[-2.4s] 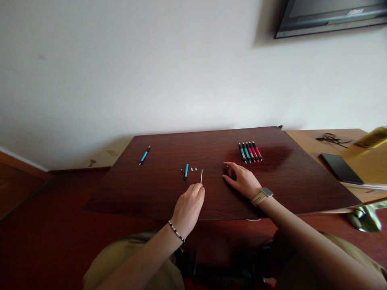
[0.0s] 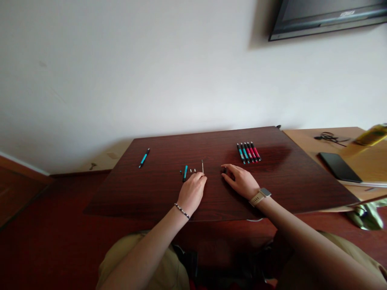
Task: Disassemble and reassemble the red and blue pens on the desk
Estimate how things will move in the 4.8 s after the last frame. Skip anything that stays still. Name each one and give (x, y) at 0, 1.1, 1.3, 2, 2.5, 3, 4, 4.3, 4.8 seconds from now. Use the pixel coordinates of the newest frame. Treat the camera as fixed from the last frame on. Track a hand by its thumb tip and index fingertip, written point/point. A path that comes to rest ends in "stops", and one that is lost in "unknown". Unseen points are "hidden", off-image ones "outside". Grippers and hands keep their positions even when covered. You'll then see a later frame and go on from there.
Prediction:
black pen tip section: (223, 170) (224, 170) (224, 169) (212, 158) (208, 161) (208, 156) (209, 160) stops
right hand: (224, 174)/(221, 168) (225, 173)/(224, 173) (226, 173)/(223, 172) (215, 158)/(213, 156) (211, 159)/(207, 158) (211, 157)/(207, 156) (212, 161)/(208, 161) stops

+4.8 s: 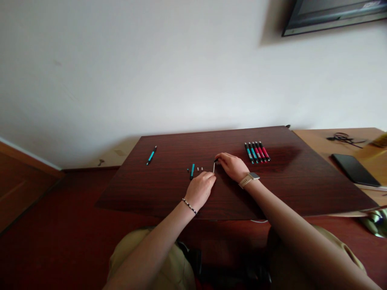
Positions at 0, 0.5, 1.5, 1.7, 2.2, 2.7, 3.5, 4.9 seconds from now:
thin white ink refill: (214, 168) (215, 172) (221, 179) (224, 179) (226, 176) stops
black pen tip section: (216, 160) (220, 167) (231, 173) (232, 172) (230, 171) (230, 171) (233, 167) (233, 167)
left hand: (213, 181)/(217, 182) (213, 184)/(218, 184) (212, 186)/(218, 187) (216, 187)/(221, 188) (221, 179)/(221, 181) (209, 172)/(211, 170) (198, 166)/(200, 168) (200, 169)/(201, 167)
right hand: (220, 160)/(215, 159) (224, 165)/(219, 165) (238, 170)/(234, 171) (237, 170)/(232, 171) (234, 170)/(227, 171) (233, 174)/(226, 169) (232, 177)/(225, 173) (232, 177)/(225, 175)

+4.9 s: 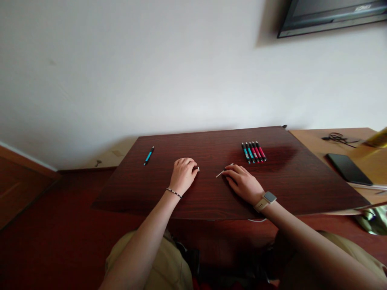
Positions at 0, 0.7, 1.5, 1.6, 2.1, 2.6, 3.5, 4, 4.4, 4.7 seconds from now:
blue pen barrel: hidden (190, 171) (218, 180) (219, 180) (229, 172) (229, 170) (229, 169) (224, 175) stops
left hand: (197, 169)/(197, 167) (192, 179)/(195, 163) (222, 195)/(222, 168) (222, 192)/(223, 167) (198, 170)/(201, 163) (200, 170)/(202, 164) (205, 171)/(212, 163) (212, 177)/(220, 169) (212, 177)/(221, 168) (212, 176)/(220, 166)
right hand: (228, 177)/(221, 175) (228, 177)/(222, 175) (223, 190)/(211, 179) (224, 186)/(212, 177) (230, 172)/(225, 168) (227, 172)/(224, 171) (229, 172)/(226, 168) (225, 178)/(221, 174) stops

